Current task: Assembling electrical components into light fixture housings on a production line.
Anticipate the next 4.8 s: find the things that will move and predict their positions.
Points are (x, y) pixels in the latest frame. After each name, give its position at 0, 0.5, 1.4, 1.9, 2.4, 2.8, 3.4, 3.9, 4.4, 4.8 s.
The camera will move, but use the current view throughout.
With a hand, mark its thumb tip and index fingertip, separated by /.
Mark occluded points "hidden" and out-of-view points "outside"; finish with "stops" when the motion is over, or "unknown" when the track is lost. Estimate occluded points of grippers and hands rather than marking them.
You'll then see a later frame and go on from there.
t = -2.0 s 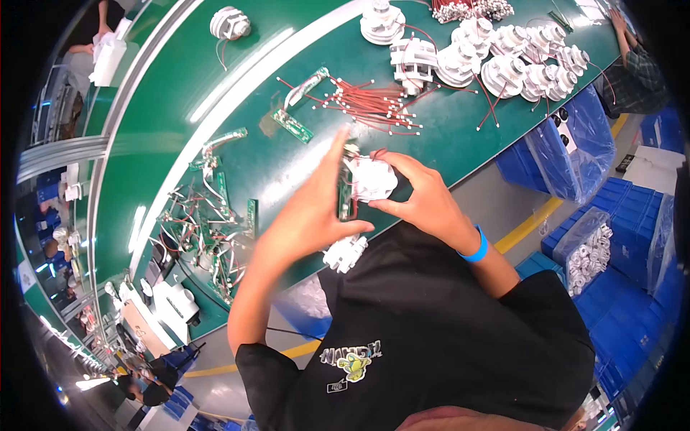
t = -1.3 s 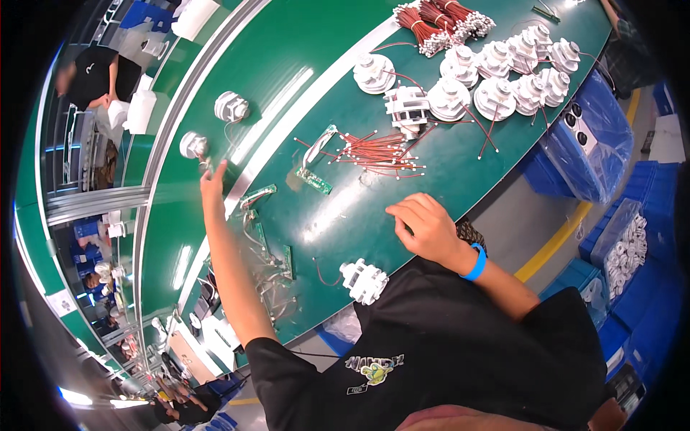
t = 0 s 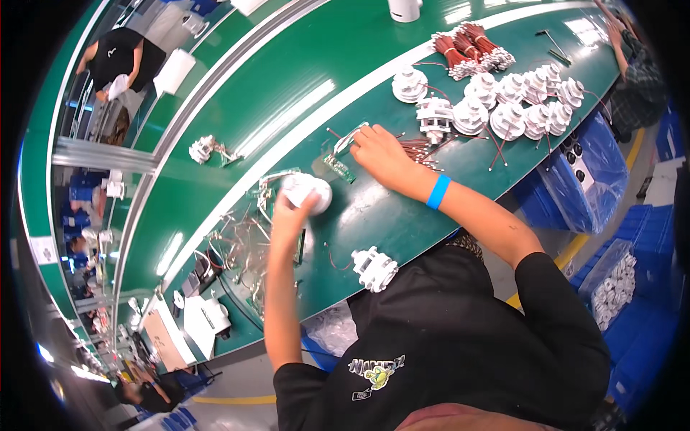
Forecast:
white round motor housing: (307, 193) (338, 208) (338, 208) (363, 211) (365, 214) (365, 213) (366, 212) (363, 214) (370, 215) (370, 215)
white ribbed round housing: (375, 268) (375, 268) (286, 228) (292, 228) stops
red and black connector wire: (377, 143) (400, 167) (394, 219) (395, 222) (393, 217) (391, 213) (386, 213) hidden hidden hidden
left hand: (316, 194)/(302, 179) (353, 272)/(302, 233) (334, 236)/(320, 188) (381, 228)/(326, 187) (385, 225)/(328, 193) (384, 226)/(327, 194) (385, 222)/(330, 196) (402, 244)/(348, 213) (238, 216)/(232, 202) (257, 174)/(252, 179)
right hand: (365, 156)/(362, 152) (399, 171)/(394, 161) (394, 222)/(392, 219) (392, 224)/(391, 215) (381, 223)/(384, 217) (378, 224)/(385, 217) (378, 219)/(383, 215) (362, 207)/(351, 187) (340, 207)/(330, 200) (346, 210)/(334, 201)

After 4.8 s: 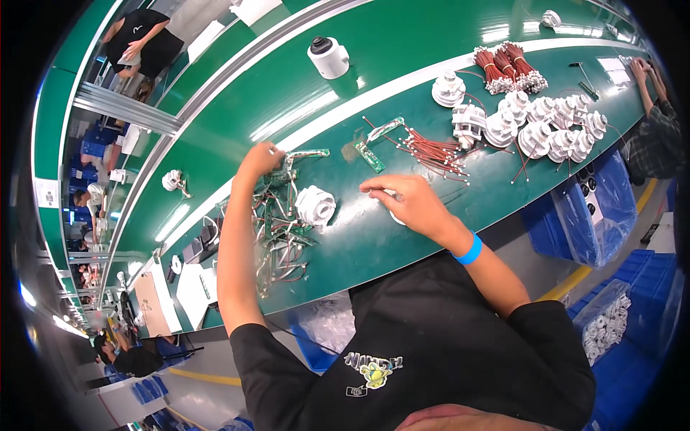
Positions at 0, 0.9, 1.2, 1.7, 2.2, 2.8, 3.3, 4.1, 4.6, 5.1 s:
wired green circuit board pair: (300, 156) (258, 116) (264, 236) (365, 242) (367, 244) (369, 248) (373, 255) (384, 238) (380, 233) (376, 230)
red and black connector wire: hidden hidden (455, 190) (455, 190) (455, 190) (455, 190) (455, 190) (422, 182) (400, 192) (380, 218)
left hand: (283, 152)/(277, 156) (240, 121)/(243, 113) (235, 256)/(243, 235) (344, 234)/(348, 216) (353, 239)/(356, 220) (358, 238)/(356, 221) (365, 244)/(359, 227) (357, 240)/(358, 222) (351, 224)/(361, 209) (352, 217)/(364, 199)
right hand: (373, 196)/(363, 186) (378, 186)/(381, 174) (377, 187)/(374, 177) (364, 230)/(356, 220) (367, 234)/(362, 227) (371, 242)/(362, 230) (373, 246)/(362, 235) (425, 154)/(424, 143) (401, 194)/(398, 182) (383, 222)/(384, 212)

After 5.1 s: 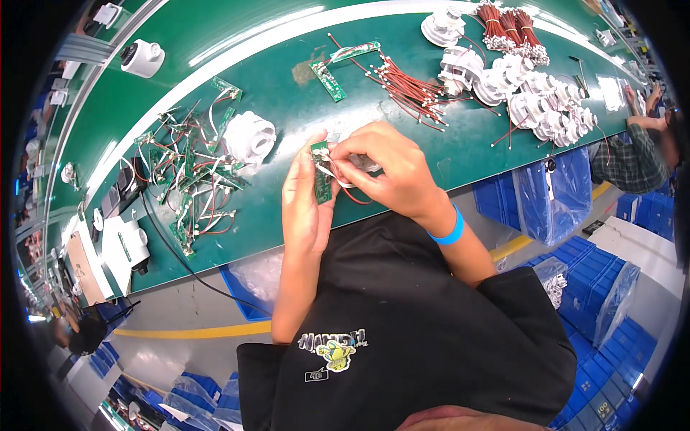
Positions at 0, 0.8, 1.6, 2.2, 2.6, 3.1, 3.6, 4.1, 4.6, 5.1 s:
white round motor housing: (364, 162) (364, 162) (364, 162) (390, 85) outside (272, 21) stops
white round motor housing: hidden hidden hidden outside outside outside outside (322, 190) (320, 183) (344, 181)
wired green circuit board pair: (326, 172) (328, 174) (343, 173) (334, 85) outside (287, 7) (274, 29) stops
red and black connector wire: hidden hidden hidden hidden hidden hidden hidden (377, 80) (385, 146) (377, 182)
left hand: (301, 155)/(317, 133) (311, 157)/(316, 135) (372, 205)/(321, 131) (373, 123)/(348, 38) outside outside outside (343, 206)/(292, 166) (353, 200)/(288, 158) (367, 216)/(298, 172)
right hand: (342, 166)/(346, 153) (343, 165)/(350, 156) (395, 141)/(386, 119) (425, 160)/(417, 159) (397, 164)/(403, 165) (397, 167)/(405, 172) (408, 163)/(413, 167) (376, 85)/(380, 79) (377, 150)/(372, 140) (377, 181)/(371, 174)

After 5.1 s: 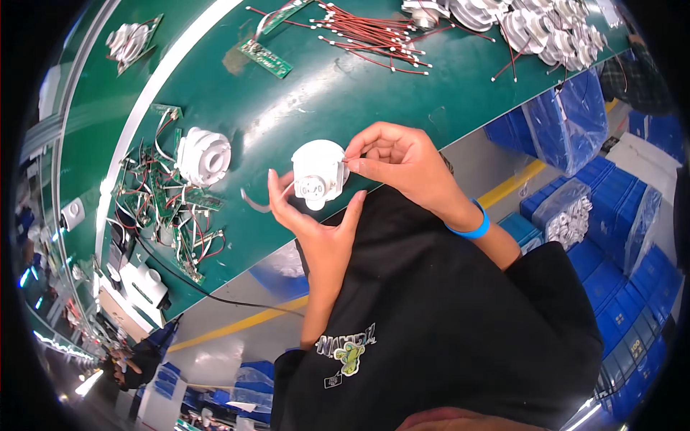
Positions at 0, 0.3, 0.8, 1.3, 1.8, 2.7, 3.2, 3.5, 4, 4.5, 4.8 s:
white round motor housing: (319, 171) (320, 176) (316, 185) (322, 182) (321, 181) (342, 151) stops
wired green circuit board pair: (266, 40) (266, 40) (266, 40) (266, 40) (266, 40) (266, 40) (266, 40) (270, 32) (279, 41) (214, 187) (237, 239)
red and black connector wire: (358, 161) (364, 173) (365, 177) (372, 175) (371, 176) (407, 155) stops
left hand: (361, 195)/(268, 173) (356, 201)/(276, 148) (342, 196)/(291, 152) (350, 191)/(266, 145) (354, 192)/(266, 142) (267, 228)/(260, 218) (236, 101)/(219, 89) (282, 62)/(236, 50) (281, 57)/(260, 25) (242, 188)/(204, 136) (249, 231)/(230, 186)
right hand: (357, 159)/(349, 151) (353, 176)/(349, 170) (347, 190)/(349, 179) (349, 188)/(353, 182) (345, 191)/(352, 181) (315, 211)/(304, 198) (286, 235)/(269, 220) (305, 212)/(282, 190) (310, 203)/(298, 191) (304, 159)/(287, 141) (304, 159)/(282, 152)

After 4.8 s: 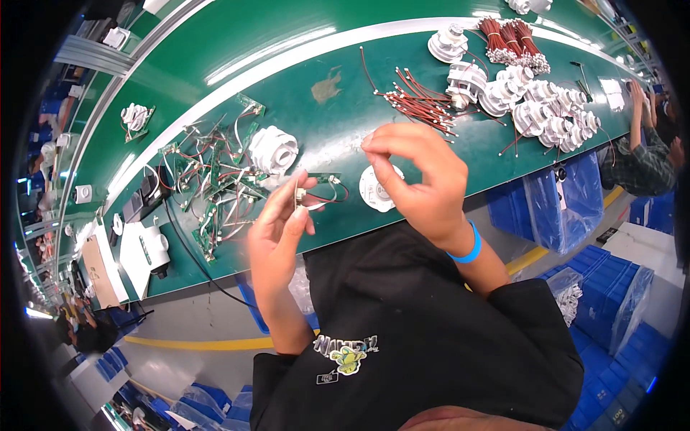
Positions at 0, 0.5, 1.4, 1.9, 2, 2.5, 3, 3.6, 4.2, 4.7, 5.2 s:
wired green circuit board pair: (309, 193) (330, 202) (335, 211) (334, 206) (334, 207) (338, 205) (315, 206) (342, 225) (353, 221) stops
red and black connector wire: (433, 187) (433, 187) (433, 187) (433, 187) (433, 187) (433, 187) (432, 182) (384, 207) (379, 209) stops
left hand: (303, 208)/(300, 170) (316, 200)/(319, 168) (316, 212)/(324, 175) (322, 221)/(327, 183) (322, 219)/(328, 186) (311, 208)/(319, 174) (281, 200)/(288, 175) (309, 199)/(331, 176) (334, 203)/(348, 181) (325, 215)/(338, 184) (336, 221)/(342, 187)
right hand: (374, 159)/(370, 143) (348, 203)/(353, 189) (350, 204)/(361, 204) (346, 213)/(352, 210) (347, 216)/(352, 211) (399, 176)/(401, 146) (452, 183)/(451, 168) (381, 218)/(377, 206) (367, 217)/(374, 205) stops

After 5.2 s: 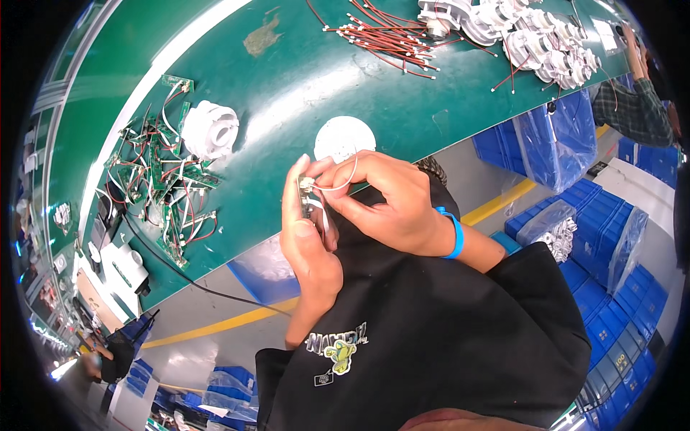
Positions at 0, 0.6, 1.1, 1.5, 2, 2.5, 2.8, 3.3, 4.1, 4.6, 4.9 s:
white round motor housing: (345, 141) (345, 141) outside (124, 22) stops
white round motor housing: hidden hidden outside outside outside (132, 140) (295, 176) (300, 167) (335, 143) stops
wired green circuit board pair: (313, 200) (305, 168) hidden hidden hidden (150, 17) stops
red and black connector wire: (345, 181) (352, 166) hidden hidden hidden hidden hidden hidden hidden hidden hidden
red and black connector wire: (315, 13) (315, 13) (315, 13) (315, 13) (315, 13) (315, 13) outside (366, 155) (379, 142) (381, 152) (373, 149)
left hand: (289, 218)/(297, 158) (370, 205)/(286, 131) outside outside outside (144, 158)/(130, 133) (332, 181)/(255, 151) (330, 190)/(266, 139) (345, 173)/(280, 114) (345, 170)/(286, 117) (343, 169)/(289, 116)
right hand: (327, 191)/(340, 185) (380, 147)/(379, 112) (396, 121)/(398, 112) (395, 125)/(399, 115) (391, 123)/(394, 116) (323, 33)/(330, 29) outside (370, 153)/(354, 143) (380, 143)/(361, 136) (374, 157)/(364, 150) (364, 151)/(358, 145)

